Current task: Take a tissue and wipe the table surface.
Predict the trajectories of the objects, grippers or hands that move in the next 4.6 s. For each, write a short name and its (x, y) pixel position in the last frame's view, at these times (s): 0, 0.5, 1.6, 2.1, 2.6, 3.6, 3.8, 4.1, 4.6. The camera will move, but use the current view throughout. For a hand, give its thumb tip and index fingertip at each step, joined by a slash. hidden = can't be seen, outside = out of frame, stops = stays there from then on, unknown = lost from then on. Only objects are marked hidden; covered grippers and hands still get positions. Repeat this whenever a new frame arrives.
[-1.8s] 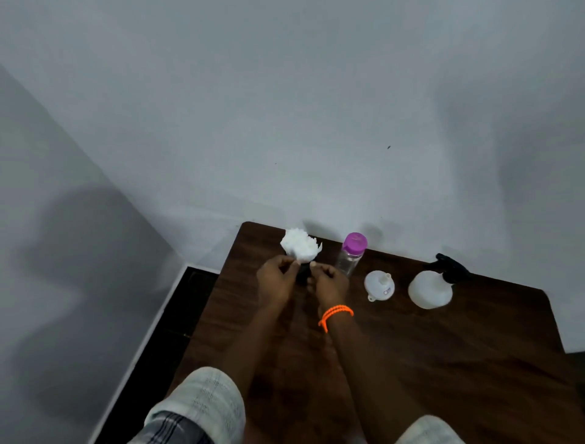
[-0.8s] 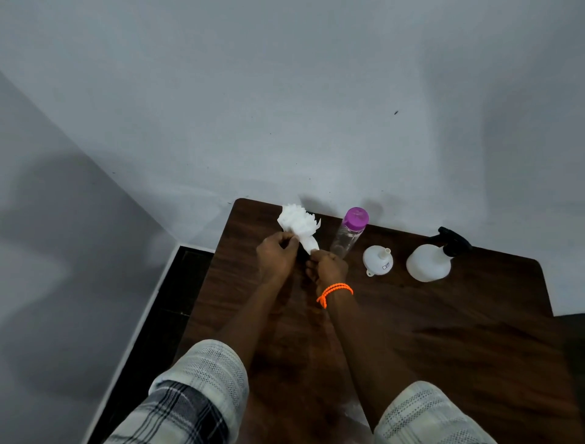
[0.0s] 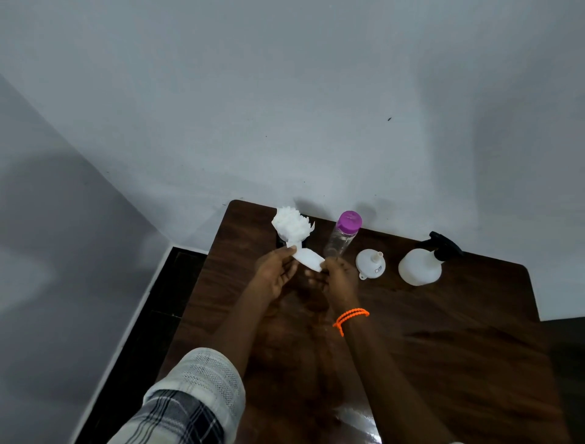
white folded paper tissue: (306, 257) (267, 267) (253, 260) (219, 317) (212, 398) (268, 294) (293, 271) (319, 267) (330, 265)
left hand: (297, 251)/(296, 251) (252, 270)/(244, 268) (248, 278)/(251, 260) (213, 355)/(215, 345) outside/(213, 427) (265, 314)/(266, 297) (289, 288)/(291, 273) (311, 281)/(318, 266) (320, 281)/(327, 264)
right hand: (322, 266)/(320, 267) (290, 271)/(290, 272) (253, 280)/(255, 264) (222, 347)/(222, 324) outside/(224, 431) (271, 325)/(270, 315) (294, 296)/(294, 285) (318, 290)/(320, 276) (328, 286)/(332, 272)

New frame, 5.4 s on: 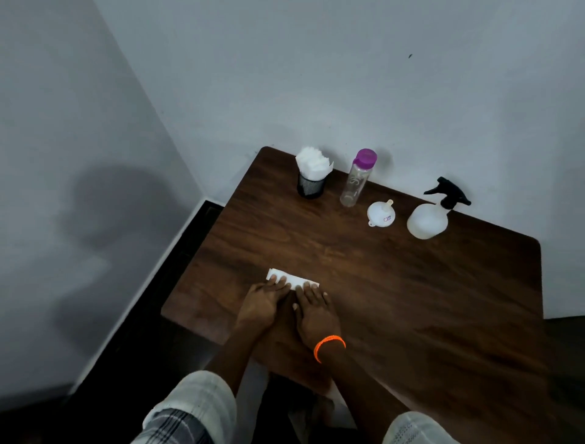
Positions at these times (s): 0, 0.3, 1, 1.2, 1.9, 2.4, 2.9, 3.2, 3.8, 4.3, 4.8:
white folded paper tissue: (292, 279) (292, 323) (336, 280) (350, 252) (379, 239) (365, 286) (363, 343) (380, 355) (405, 272) (412, 239) (438, 249)
left hand: (276, 306)/(285, 298) (287, 371)/(288, 353) (323, 301)/(331, 281) (340, 270)/(345, 253) (369, 258)/(374, 240) (352, 307)/(361, 288) (356, 377)/(356, 346) (362, 395)/(364, 375) (402, 291)/(397, 272) (406, 257)/(408, 239) (432, 269)/(435, 249)
right hand: (296, 312)/(296, 304) (304, 355)/(301, 342) (340, 307)/(339, 295) (352, 274)/(353, 264) (385, 254)/(386, 247) (371, 310)/(369, 296) (377, 372)/(371, 356) (397, 389)/(390, 371) (411, 293)/(407, 285) (419, 255)/(417, 248) (447, 262)/(443, 260)

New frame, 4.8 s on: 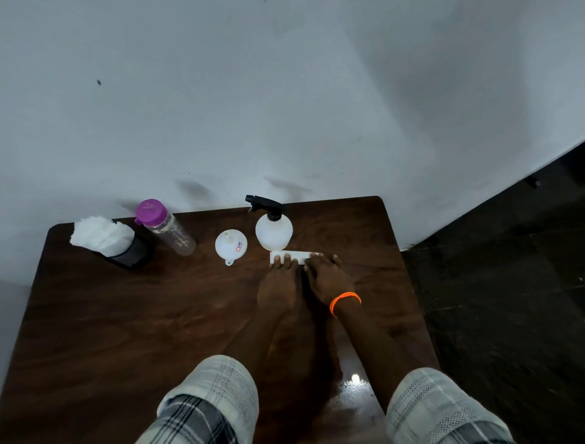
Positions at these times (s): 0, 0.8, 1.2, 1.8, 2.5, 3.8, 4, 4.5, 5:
white folded paper tissue: (296, 256) (335, 256) (343, 311) (309, 407) (158, 426) (311, 409) (350, 389) (338, 315) (210, 337)
left hand: (298, 281)/(294, 256) (333, 277)/(331, 259) (342, 334)/(338, 311) outside/(300, 431) outside outside/(301, 433) (337, 413)/(344, 389) (330, 337)/(331, 312) (204, 381)/(205, 369)
right hand: (308, 267)/(307, 262) (345, 277)/(344, 265) (357, 338)/(353, 321) outside/(314, 437) outside outside/(320, 427) (361, 432)/(359, 406) (345, 347)/(347, 320) (213, 383)/(219, 361)

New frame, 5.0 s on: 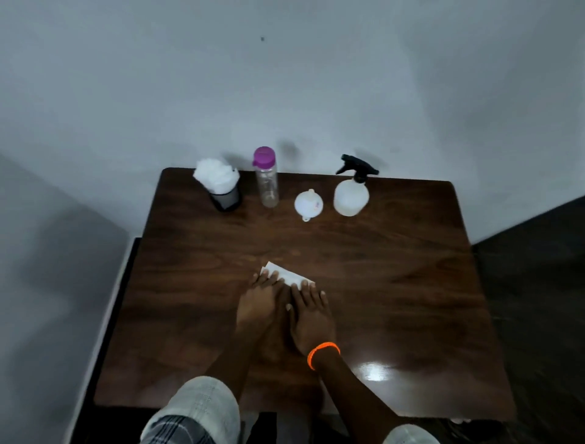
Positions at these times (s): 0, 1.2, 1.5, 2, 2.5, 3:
white folded paper tissue: (288, 276) (314, 349) (312, 343) (346, 320) (471, 346) outside
left hand: (284, 307)/(280, 301) (313, 359)/(311, 360) (310, 351)/(310, 339) (343, 323)/(345, 318) (460, 344)/(463, 338) outside
right hand: (289, 311)/(292, 298) (319, 356)/(318, 350) (310, 356)/(308, 345) (354, 326)/(356, 318) (470, 355)/(476, 345) outside

